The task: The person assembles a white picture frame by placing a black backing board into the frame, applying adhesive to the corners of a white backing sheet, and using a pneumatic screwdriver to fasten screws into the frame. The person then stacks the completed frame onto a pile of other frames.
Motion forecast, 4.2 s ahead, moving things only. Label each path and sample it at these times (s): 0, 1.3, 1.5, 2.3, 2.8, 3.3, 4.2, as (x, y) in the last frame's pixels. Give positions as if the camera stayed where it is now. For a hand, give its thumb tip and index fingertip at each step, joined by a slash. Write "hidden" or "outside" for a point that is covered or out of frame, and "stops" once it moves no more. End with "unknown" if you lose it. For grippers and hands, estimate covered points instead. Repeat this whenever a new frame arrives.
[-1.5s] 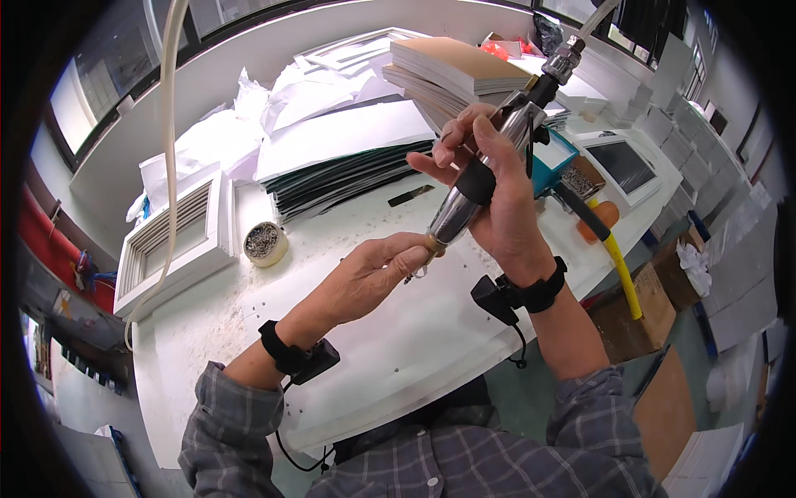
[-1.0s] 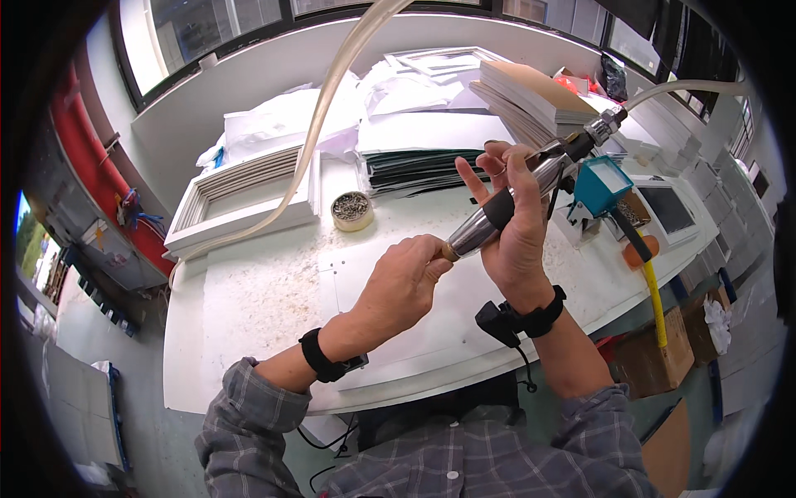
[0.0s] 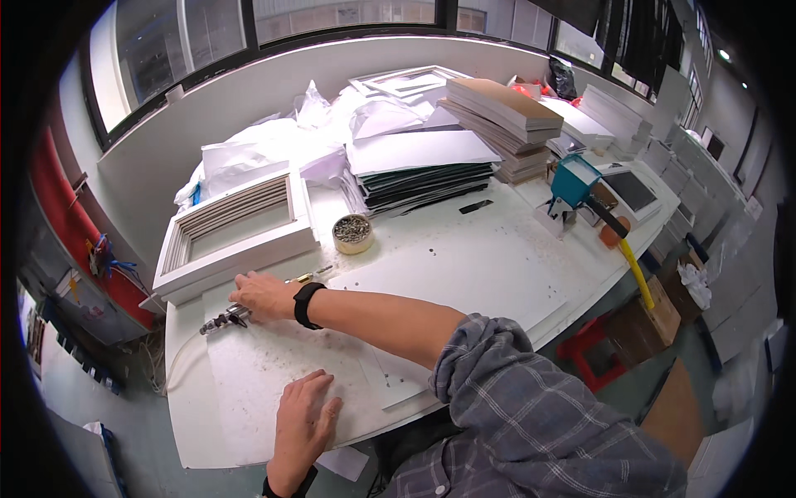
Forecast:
white picture frame with mirror: (458, 293) (568, 363) (611, 382) (675, 411) (676, 404) (701, 434) hidden
left hand: (339, 404)/(330, 381) (412, 365)/(388, 337) (481, 362)/(460, 334) (602, 344)/(596, 342) (630, 357)/(620, 355) (676, 381)/(667, 373) unknown
right hand: (253, 316)/(241, 303) (576, 365)/(572, 369) (616, 384)/(605, 383) (697, 436)/(673, 453) (687, 429)/(666, 444) (695, 475)/(677, 487) unknown

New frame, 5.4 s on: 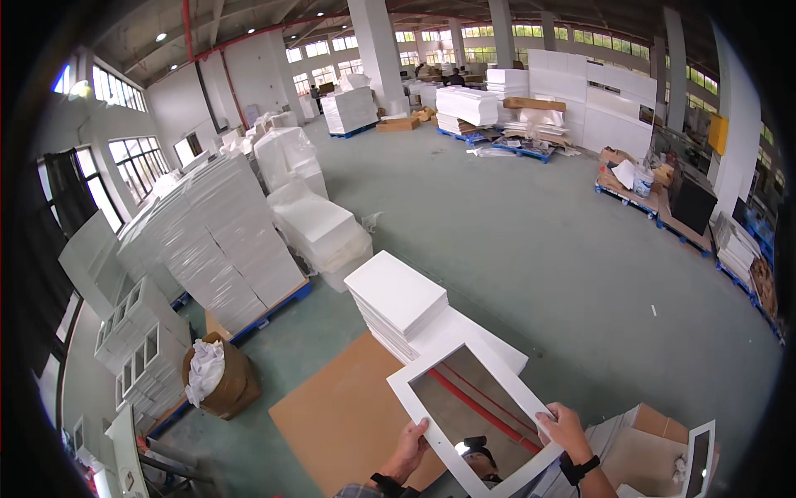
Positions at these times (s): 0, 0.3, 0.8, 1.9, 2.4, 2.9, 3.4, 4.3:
white picture frame with mirror: (474, 418) (490, 382) (492, 345) (476, 347) (467, 348) (464, 347) (464, 349) (464, 355)
left hand: (425, 420)/(433, 418) (442, 393)/(448, 390) (451, 367)/(454, 366) (458, 368)/(442, 375) (449, 367)/(433, 373) (447, 365)/(430, 371) (431, 356)/(422, 363) (459, 400)/(465, 409)
right hand: (540, 416)/(544, 413) (537, 372)/(544, 371) (524, 332)/(530, 325) (503, 337)/(504, 326) (496, 343)/(497, 335) (492, 342)/(494, 333) (480, 335)/(483, 331) (508, 336)/(510, 356)

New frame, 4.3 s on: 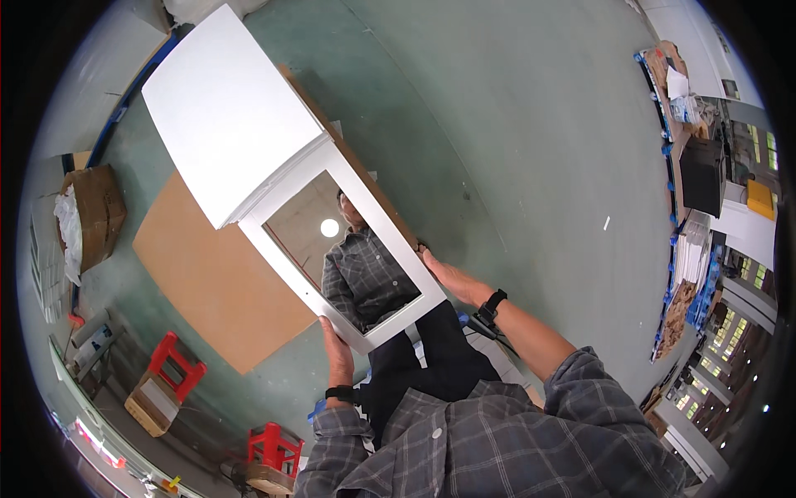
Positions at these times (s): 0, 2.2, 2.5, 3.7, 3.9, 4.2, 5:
small white sheet: hidden (474, 483) (474, 483) (479, 394) (432, 369) (377, 311) (336, 241)
left hand: (320, 318)/(331, 309) (393, 381)/(382, 384) (466, 461)/(465, 451) (434, 441)/(426, 436) (411, 428)/(399, 422) (378, 345)/(385, 320) (346, 281)/(349, 246)
right hand: (426, 251)/(417, 260) (481, 373)/(474, 361) (471, 482)/(479, 483) (456, 442)/(449, 437) (437, 417)/(430, 412) (403, 358)/(396, 355) (405, 384)/(403, 377)

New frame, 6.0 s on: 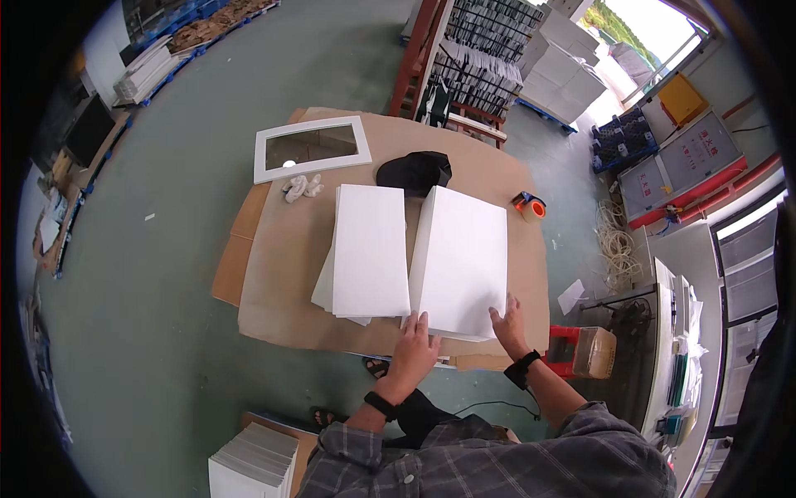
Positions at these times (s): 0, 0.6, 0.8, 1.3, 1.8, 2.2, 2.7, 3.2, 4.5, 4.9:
large white sheet: (464, 261) (481, 260) (478, 248) (227, 373) (229, 484) outside outside outside outside outside
left hand: (438, 336)/(423, 313) (459, 309)/(439, 290) (455, 317)/(437, 301) (270, 422)/(267, 409) (265, 497)/(270, 492) outside outside outside outside/(284, 492) (276, 497)/(289, 492)
right hand: (491, 309)/(511, 293) (518, 307)/(526, 299) (530, 293)/(532, 282) (349, 351)/(346, 336) (261, 444)/(265, 437) (237, 462)/(233, 452) (243, 472)/(238, 463) (249, 465)/(232, 447) (298, 408)/(294, 394) (305, 393)/(302, 378)

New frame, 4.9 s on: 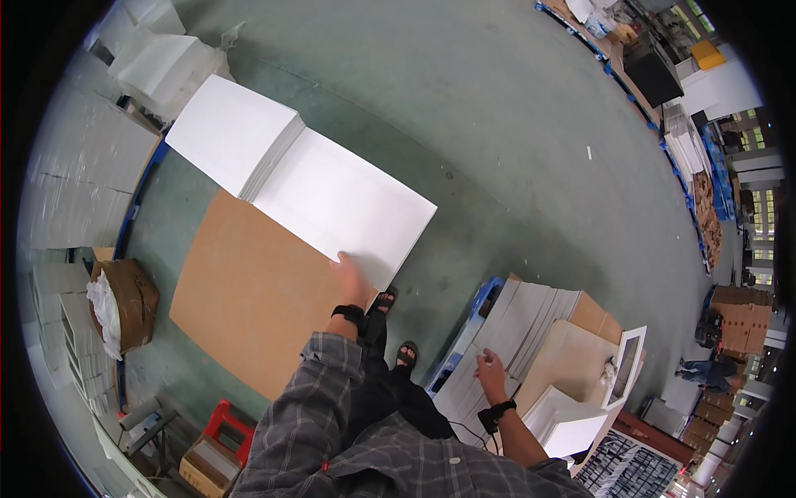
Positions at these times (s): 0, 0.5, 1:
left hand: (338, 251)/(333, 259) (349, 315)/(354, 320) (280, 429)/(285, 422)
right hand: (478, 356)/(484, 349) (469, 350)/(470, 343) (447, 375)/(447, 370)

